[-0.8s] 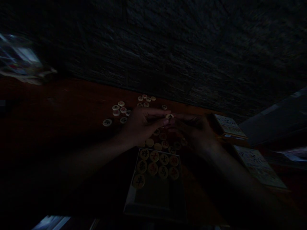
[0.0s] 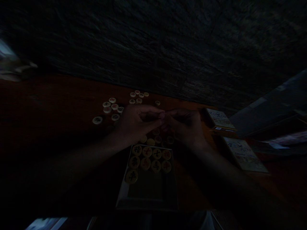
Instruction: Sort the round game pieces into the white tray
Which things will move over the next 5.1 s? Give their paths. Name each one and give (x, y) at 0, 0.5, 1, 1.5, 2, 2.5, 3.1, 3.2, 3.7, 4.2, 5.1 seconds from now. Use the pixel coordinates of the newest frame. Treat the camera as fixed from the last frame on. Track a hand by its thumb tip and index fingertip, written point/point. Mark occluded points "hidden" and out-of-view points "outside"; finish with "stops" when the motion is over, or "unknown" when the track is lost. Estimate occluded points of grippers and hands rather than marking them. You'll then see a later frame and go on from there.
left hand: (166, 121)/(166, 114) (166, 118)/(164, 113) (164, 120)/(166, 112) (166, 113)/(166, 110) (165, 108)/(166, 113) (166, 111)/(168, 119) (168, 113)/(167, 122) (169, 116)/(167, 122) (168, 115)/(168, 121) (165, 114)/(166, 108) (167, 118)/(168, 113)
right hand: (161, 114)/(159, 120) (163, 113)/(156, 116) (161, 116)/(159, 111) (163, 112)/(160, 111) (163, 119)/(163, 108) (163, 122)/(160, 108) (160, 124)/(159, 109) (160, 123)/(158, 111) (160, 123)/(159, 112) (165, 115)/(162, 111) (163, 113)/(162, 116)

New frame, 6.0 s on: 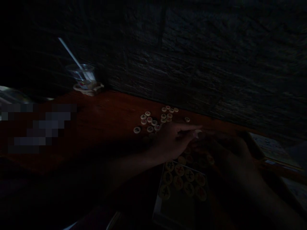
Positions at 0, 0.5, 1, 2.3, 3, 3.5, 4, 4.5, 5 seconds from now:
left hand: (201, 132)/(206, 128) (203, 141)/(205, 134) (197, 134)/(199, 133) (198, 133)/(195, 130) (190, 122)/(193, 127) (189, 121)/(192, 130) (190, 122)/(193, 131) (189, 124)/(194, 132) (189, 125)/(193, 132)

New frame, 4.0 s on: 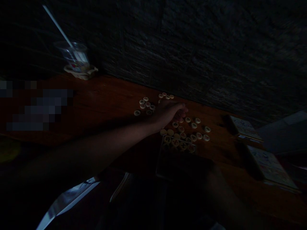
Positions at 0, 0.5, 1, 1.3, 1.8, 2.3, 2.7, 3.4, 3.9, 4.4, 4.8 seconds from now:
left hand: (186, 104)/(188, 111) (184, 106)/(189, 112) (184, 107)/(188, 112) (178, 94)/(180, 99) (175, 88)/(179, 89) unknown
right hand: (177, 171)/(156, 170) (175, 166)/(158, 159) (184, 164)/(168, 161) (203, 111)/(198, 112) (202, 111)/(197, 115) (201, 113)/(197, 121) (200, 113)/(197, 122) (194, 114)/(189, 114) (195, 112)/(191, 117) stops

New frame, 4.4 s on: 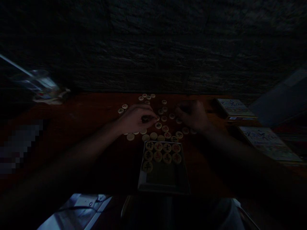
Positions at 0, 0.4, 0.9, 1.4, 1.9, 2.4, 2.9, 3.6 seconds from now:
round wooden chess piece: hidden hidden hidden hidden hidden hidden (146, 116) (157, 109)
left hand: (157, 119)/(158, 119) (158, 119)/(161, 120) (158, 120)/(161, 119) (148, 106)/(151, 105) (140, 101)/(145, 99) (142, 112)/(144, 112) (146, 118)/(148, 119) (159, 110)/(160, 104)

